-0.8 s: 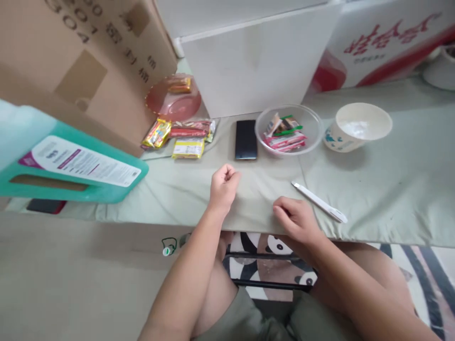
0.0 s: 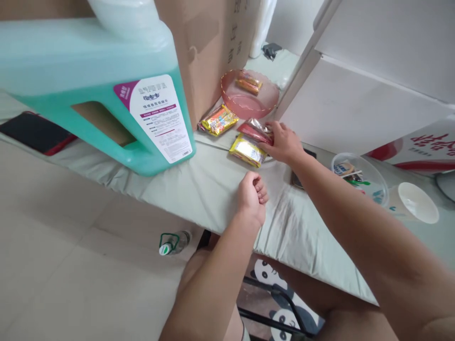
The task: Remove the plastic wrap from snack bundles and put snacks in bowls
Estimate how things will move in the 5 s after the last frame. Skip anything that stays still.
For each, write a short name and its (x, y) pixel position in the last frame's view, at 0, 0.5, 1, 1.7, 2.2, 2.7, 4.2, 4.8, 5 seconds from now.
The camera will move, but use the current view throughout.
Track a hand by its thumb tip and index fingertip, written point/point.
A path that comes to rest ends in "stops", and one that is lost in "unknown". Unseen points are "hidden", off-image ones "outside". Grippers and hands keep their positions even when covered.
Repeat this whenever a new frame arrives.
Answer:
bundle of red snack sticks: (256, 132) (318, 210) (325, 215) (315, 202) (314, 213) (309, 218) (320, 227) (316, 224) (325, 233)
large clear plastic wrap sheet: (256, 132) (318, 210) (326, 215) (315, 203) (314, 213) (306, 211) (324, 227) (315, 221) (322, 230)
white utility knife: (367, 254) (367, 254) (382, 253) (324, 243) (369, 245) (385, 254) stops
left hand: (261, 176)/(256, 182) (335, 208)/(323, 201) (329, 196)/(331, 199) (315, 186)/(318, 187) (312, 202)/(315, 183) unknown
right hand: (260, 143)/(266, 122) (338, 234)/(325, 230) (379, 265)/(367, 265) (326, 253)/(314, 266) (375, 256)/(375, 246) (328, 236)/(316, 224) (359, 258)/(358, 247) (323, 243)/(318, 227) (325, 246)/(318, 247)

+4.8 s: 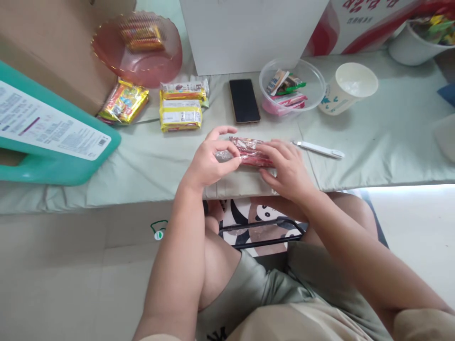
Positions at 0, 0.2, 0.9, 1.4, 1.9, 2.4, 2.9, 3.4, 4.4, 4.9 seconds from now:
bundle of red snack sticks: (249, 153) (256, 157) (261, 161) (260, 161) (261, 161) (254, 161) (253, 159) (286, 156) (295, 85) (295, 85)
large clear plastic wrap sheet: (247, 151) (254, 155) (261, 158) (259, 160) (246, 168) (246, 178) (232, 176) (255, 171) (261, 171) (288, 162)
left hand: (236, 159)/(237, 162) (232, 160)/(228, 165) (234, 154)/(224, 163) (226, 158)/(215, 171) (210, 133)/(208, 147) (233, 163)/(223, 161) (235, 158)/(228, 164) (214, 127)/(212, 149) (198, 114)/(214, 145) (211, 123)/(236, 122)
right hand: (264, 167)/(255, 156) (265, 168)/(262, 172) (271, 181)/(271, 184) (281, 182)/(279, 180) (275, 182)/(265, 182) (259, 158)/(258, 133) (251, 176)/(251, 139) (276, 154)/(270, 154) (290, 172)/(292, 152) (304, 157)/(315, 158)

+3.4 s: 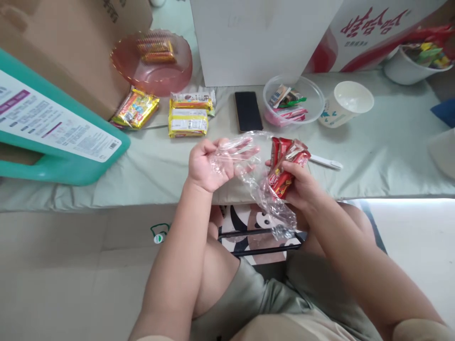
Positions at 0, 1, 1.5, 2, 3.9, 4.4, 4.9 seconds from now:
bundle of red snack sticks: (287, 165) (296, 101) stops
large clear plastic wrap sheet: (257, 178) (263, 178) (288, 171) (283, 184) (270, 172) (272, 180) (268, 170)
left hand: (220, 136)/(217, 155) (207, 124)/(219, 152) (218, 133)/(240, 132) (254, 164)/(252, 164) (243, 154)/(238, 149) (235, 162)/(244, 142) (234, 137)/(235, 128)
right hand: (277, 163)/(271, 162) (290, 180)/(292, 161) (304, 166)/(315, 168) (313, 167)/(321, 166) (307, 169)/(309, 171) (319, 152)/(325, 145) (271, 172)/(273, 170)

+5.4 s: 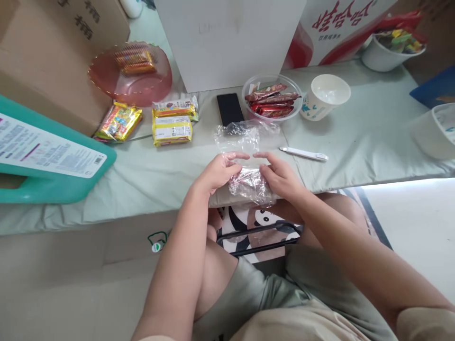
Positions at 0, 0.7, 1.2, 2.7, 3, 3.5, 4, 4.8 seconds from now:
large clear plastic wrap sheet: (246, 170) (254, 173) (249, 171) (245, 158) (241, 152) (265, 164) (260, 163) (268, 154)
left hand: (247, 168)/(251, 159) (241, 155)/(242, 166) (249, 165)/(245, 144) (248, 157)/(241, 158) (234, 145)/(229, 149) (260, 163)/(252, 164) (258, 157)/(250, 155) (268, 162)/(261, 159)
right hand: (256, 168)/(251, 158) (294, 150)/(273, 147) (259, 167)/(266, 161) (253, 174)/(256, 173) (260, 168)/(264, 170) (281, 154)/(269, 151) (260, 168)/(264, 165) (269, 166)/(269, 154)

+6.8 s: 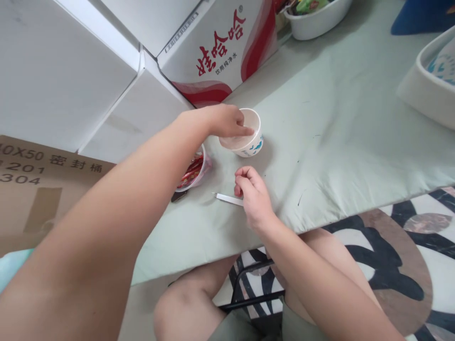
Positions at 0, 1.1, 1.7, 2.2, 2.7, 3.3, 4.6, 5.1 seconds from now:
large clear plastic wrap sheet: (240, 138) (230, 154) hidden hidden hidden hidden hidden hidden
white utility knife: (232, 200) (232, 200) (232, 200) (232, 200) (231, 213) (180, 218) (234, 209) (234, 209)
bundle of yellow wafer packs: (146, 214) (146, 214) (146, 214) (155, 243) (163, 232) (155, 222) (177, 230) (178, 236)
clear plastic wrap sheet: (146, 214) (146, 214) (146, 214) (157, 242) (167, 229) (162, 217) (184, 225) (186, 228)
left hand: (244, 135)/(234, 136) (170, 220)/(167, 238) (127, 240)/(125, 256) (109, 241)/(115, 256) (147, 257)/(166, 228) (142, 228)/(156, 210) (170, 231)/(173, 226) (173, 233)/(175, 229)
right hand: (236, 178)/(237, 177) (221, 207)/(222, 205) (140, 232)/(134, 222) (136, 260)/(153, 236) (200, 225)/(210, 212) (164, 238)/(178, 240) (180, 241)/(183, 230) (177, 233)/(184, 230)

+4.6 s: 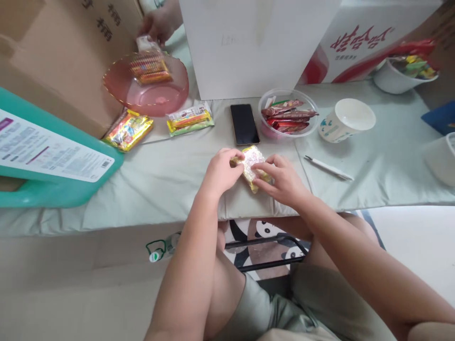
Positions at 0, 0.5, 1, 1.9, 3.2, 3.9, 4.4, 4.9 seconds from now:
bundle of yellow wafer packs: (254, 167) (256, 172) (265, 180) (259, 173) (272, 167) (272, 167) (267, 167) (262, 169)
clear plastic wrap sheet: (254, 167) (256, 170) (257, 156) (249, 162) (271, 170) (257, 188) (249, 183) (255, 189)
left hand: (240, 166)/(245, 162) (242, 169)/(246, 165) (248, 160)/(247, 163) (219, 150)/(221, 158) (246, 167)/(246, 170) (232, 176)/(229, 156) (235, 142)/(233, 150) (260, 169)/(248, 170)
right hand: (255, 179)/(252, 172) (263, 168)/(258, 171) (266, 152)/(264, 139) (306, 185)/(300, 181) (307, 178)/(304, 181) (281, 208)/(273, 207) (264, 186)/(252, 170) (265, 184)/(253, 159)

